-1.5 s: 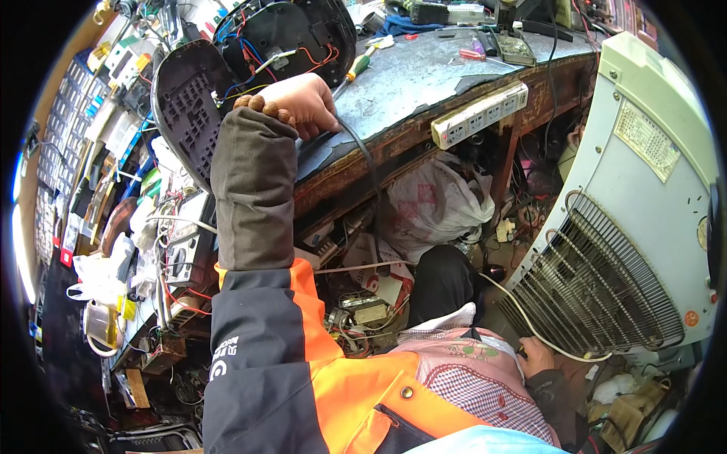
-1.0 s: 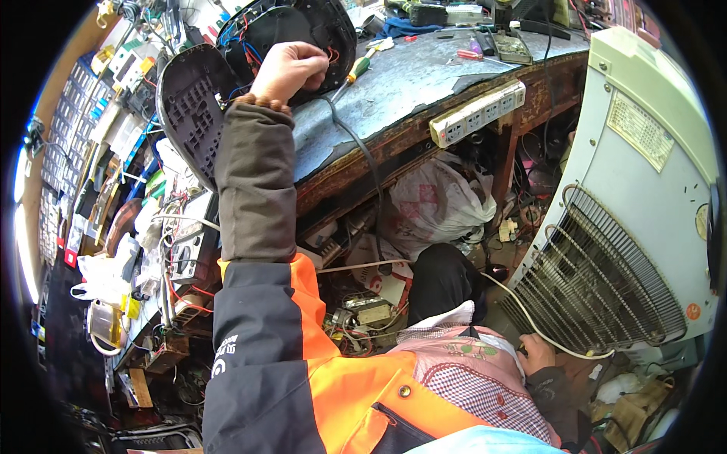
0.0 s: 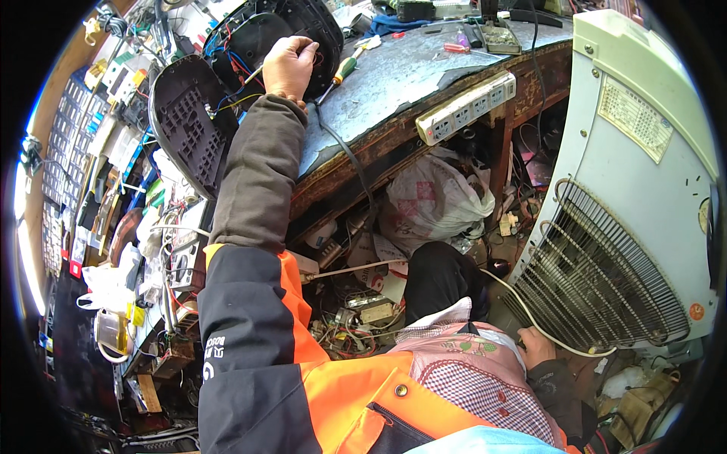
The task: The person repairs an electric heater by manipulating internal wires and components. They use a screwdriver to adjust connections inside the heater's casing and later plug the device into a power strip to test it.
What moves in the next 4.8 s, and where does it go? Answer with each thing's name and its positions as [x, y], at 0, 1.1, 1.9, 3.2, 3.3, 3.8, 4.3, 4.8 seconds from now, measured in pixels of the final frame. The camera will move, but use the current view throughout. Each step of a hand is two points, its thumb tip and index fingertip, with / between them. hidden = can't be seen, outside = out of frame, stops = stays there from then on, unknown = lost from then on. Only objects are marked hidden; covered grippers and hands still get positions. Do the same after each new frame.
grey and yellow screwdriver: hidden hidden hidden hidden hidden [503, 289] [426, 98] [340, 83]
black heater casing: [268, 33] [249, 53] [251, 46] [248, 47] [245, 49] [268, 71] [262, 71] [226, 69]
left hand: [315, 45]/[309, 42] [319, 44]/[315, 41] [320, 44]/[314, 44] [318, 44]/[314, 43] [318, 42]/[314, 40] [276, 24]/[277, 24] [277, 33]/[275, 30] [331, 48]/[322, 45]
right hand: [519, 349]/[520, 334] [519, 348]/[521, 334] [520, 349]/[521, 336] [520, 349]/[521, 336] [520, 349]/[521, 335] [514, 356]/[556, 359] [457, 155]/[481, 137] [370, 113]/[358, 90]

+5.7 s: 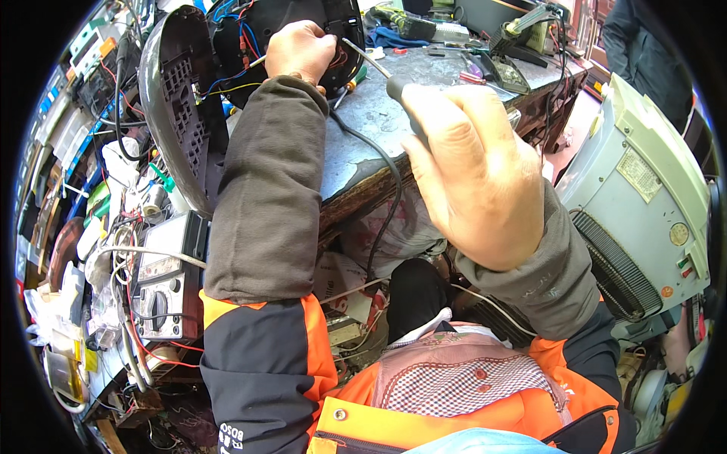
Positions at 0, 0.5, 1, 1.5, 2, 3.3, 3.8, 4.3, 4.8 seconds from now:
grey and yellow screwdriver: [395, 89] [409, 75] [414, 79] [414, 80] [420, 87] [513, 273] [527, 336] hidden hidden
black heater casing: [282, 23] [278, 19] [279, 20] [282, 17] [283, 16] [309, 22] [322, 16] stops
red internal wires: [340, 57] [336, 57] [338, 59] [339, 57] [336, 58] hidden [335, 55] [324, 57] [337, 49]
left hand: [334, 37]/[319, 37] [322, 29]/[308, 33] [323, 29]/[311, 33] [323, 31]/[313, 34] [322, 31]/[310, 34] [341, 38]/[332, 36] [328, 36]/[312, 28] [314, 26]/[303, 28] [360, 111]/[361, 99]
right hand: [426, 142]/[415, 96] [421, 128]/[438, 51] [448, 120]/[437, 52] [448, 127]/[447, 60] [433, 130]/[455, 67] [538, 326]/[573, 310] [519, 350]/[527, 345] [499, 356]/[500, 351] [499, 355]/[499, 350]

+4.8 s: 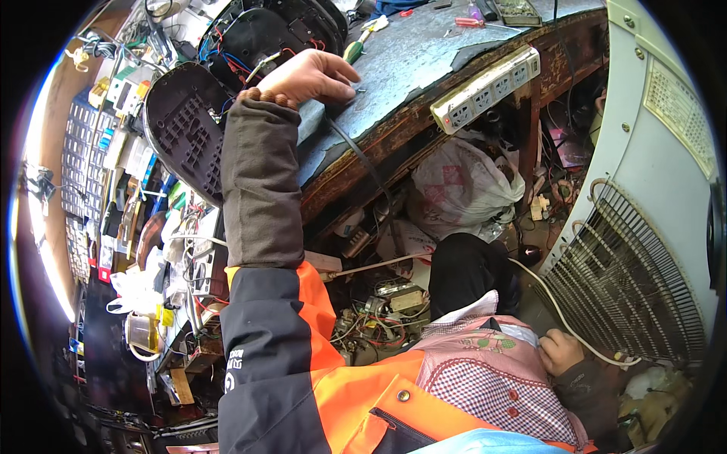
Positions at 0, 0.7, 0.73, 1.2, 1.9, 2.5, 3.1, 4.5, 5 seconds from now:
grey and yellow screwdriver: hidden hidden hidden hidden hidden hidden hidden [522, 338] [346, 93]
left hand: [352, 91]/[357, 78] [302, 35]/[302, 35] [302, 35]/[302, 35] [307, 32]/[305, 34] [307, 29]/[300, 33] [304, 29]/[300, 32] [305, 30]/[302, 33] [299, 21]/[298, 22] [306, 22]/[305, 22]

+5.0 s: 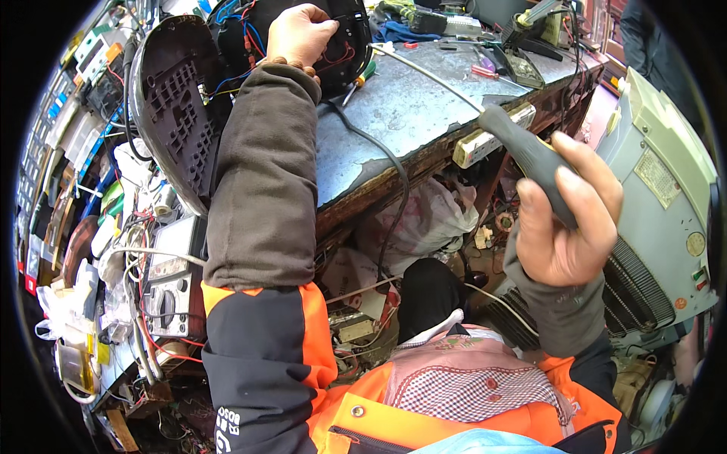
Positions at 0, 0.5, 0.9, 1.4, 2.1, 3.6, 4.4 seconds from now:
grey and yellow screwdriver: [491, 118] [435, 69] [421, 61] [407, 55] [402, 51] [424, 52] [404, 69]
left hand: [333, 23]/[327, 23] [338, 22]/[331, 23] [336, 23]/[331, 25] [335, 22]/[330, 23] [332, 22]/[331, 22] [347, 45]/[342, 12] [352, 39]/[343, 12]
right hand: [517, 188]/[568, 168] [460, 115]/[489, 87] [456, 105]/[463, 71] [437, 104]/[437, 31] [455, 85]/[422, 5] [454, 89]/[474, 40] [451, 109]/[430, 94]

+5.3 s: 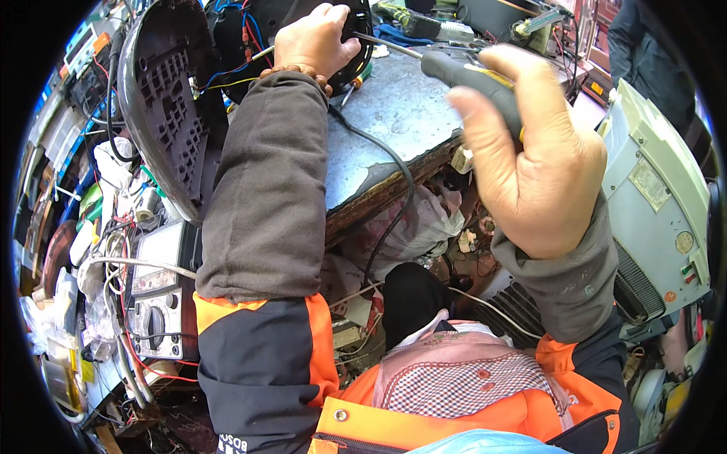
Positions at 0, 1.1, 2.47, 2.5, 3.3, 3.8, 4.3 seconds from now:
grey and yellow screwdriver: [441, 66] [452, 63] [377, 39] [372, 41] [378, 45] [380, 47] [405, 42]
black heater casing: [289, 23] [289, 20] [288, 23] [285, 24] [282, 37] [284, 36] [281, 31]
right hand: [478, 99]/[482, 45] [485, 110]/[499, 66] [400, 77]/[392, 22] [392, 76]/[384, 22] [406, 66]/outside [416, 64]/outside [442, 68]/[445, 16]

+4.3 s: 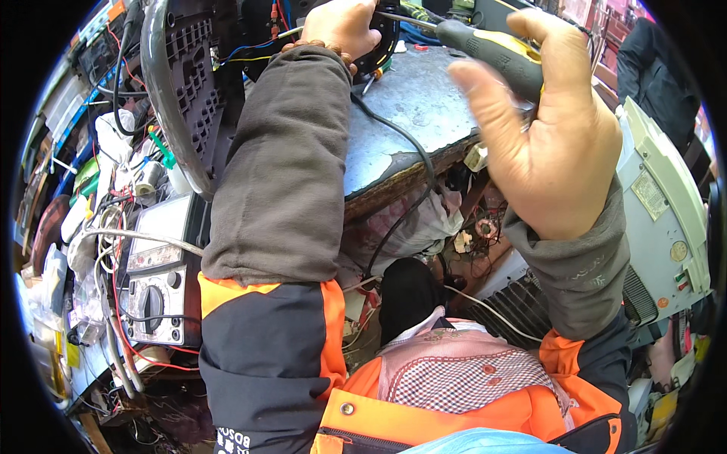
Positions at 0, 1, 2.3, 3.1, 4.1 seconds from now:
grey and yellow screwdriver: [458, 36] [493, 57] [527, 111] hidden [513, 49]
left hand: [372, 29]/[369, 7] [385, 32]/[379, 9] [365, 10]/[346, 5] [368, 12]/[349, 8] [366, 23]/[352, 15]
right hand: [488, 66]/[499, 20] [520, 93]/[544, 60] [562, 152]/[577, 136] unknown

